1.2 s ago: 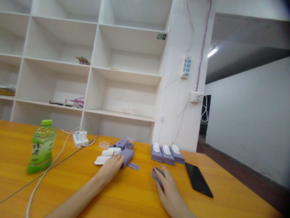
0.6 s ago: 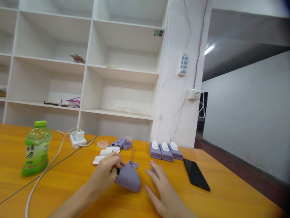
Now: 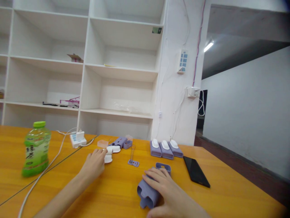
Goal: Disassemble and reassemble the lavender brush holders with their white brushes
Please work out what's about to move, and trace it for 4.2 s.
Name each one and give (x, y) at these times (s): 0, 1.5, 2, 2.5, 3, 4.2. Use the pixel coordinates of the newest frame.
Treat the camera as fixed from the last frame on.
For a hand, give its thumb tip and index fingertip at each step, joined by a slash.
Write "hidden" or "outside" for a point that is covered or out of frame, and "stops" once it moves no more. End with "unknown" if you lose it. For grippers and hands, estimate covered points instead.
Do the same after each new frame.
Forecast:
lavender perforated holder body: (149, 192) (164, 207) (154, 206) (150, 195) (151, 193) (150, 192)
white roller: hidden (110, 152) (136, 181) (136, 180) (139, 192) (140, 191)
left hand: (103, 159)/(110, 156) (108, 155)/(112, 153) (140, 171)/(137, 171) (139, 171)/(131, 173) (141, 182)/(137, 180) (145, 181)/(138, 184)
right hand: outside/(143, 178) (160, 206)/(153, 179) (155, 195)/(149, 180) (148, 191)/(147, 181) (148, 186)/(149, 181) (147, 187)/(149, 179)

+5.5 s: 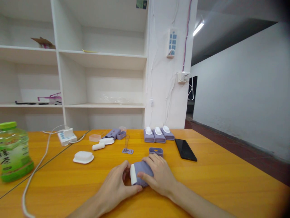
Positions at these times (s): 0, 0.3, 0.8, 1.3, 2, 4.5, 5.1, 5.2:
lavender perforated holder body: (143, 173) (145, 172) (148, 180) (146, 176) (145, 176) (144, 170) (146, 167) (145, 167)
white roller: (133, 174) (135, 175) (140, 187) (137, 181) (135, 181) (135, 171) (136, 166) (134, 166)
translucent pink cap: (95, 137) (95, 137) (95, 137) (95, 137) (95, 137) hidden (128, 171) (127, 171)
left hand: (140, 186)/(131, 178) (144, 189)/(132, 179) (143, 211)/(137, 172) (141, 175)/(134, 171) (140, 175)/(132, 180) unknown
right hand: (138, 175)/(142, 164) (139, 193)/(143, 163) (145, 204)/(143, 165) (142, 197)/(142, 163) (141, 200)/(143, 163) (137, 190)/(143, 161) (137, 185)/(144, 159) (135, 184)/(144, 158)

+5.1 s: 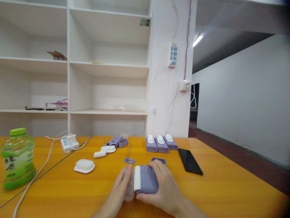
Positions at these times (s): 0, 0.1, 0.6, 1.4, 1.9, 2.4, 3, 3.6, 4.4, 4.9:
lavender perforated holder body: (148, 180) (147, 180) (146, 181) (146, 185) (144, 187) (141, 185) (136, 197) (137, 196) (141, 198) (141, 198)
white roller: (137, 179) (135, 179) (136, 180) (135, 184) (133, 184) (132, 180) (125, 197) (125, 195) (122, 198) (122, 198)
translucent pink cap: (129, 184) (129, 184) (125, 181) (133, 185) (132, 186) (130, 184) (123, 199) (124, 196) (121, 201) (121, 201)
metal wire clip: (129, 151) (129, 151) (129, 151) (129, 151) (129, 151) (129, 151) (129, 151) (122, 150) (152, 163) (149, 168)
left hand: (133, 166)/(134, 171) (132, 165)/(135, 171) (131, 166)/(133, 165) (136, 171)/(138, 170) (139, 177)/(135, 171) (138, 170)/(139, 171) (116, 157)/(117, 157) (127, 148)/(127, 151) (127, 163)/(127, 158) (128, 168)/(129, 161)
right hand: (138, 200)/(147, 171) (137, 200)/(146, 170) (138, 202)/(146, 172) (136, 215)/(145, 172) outside/(143, 175) (128, 213)/(141, 176) outside/(135, 186) (139, 190)/(139, 181) (152, 167)/(152, 155) (149, 172)/(147, 163)

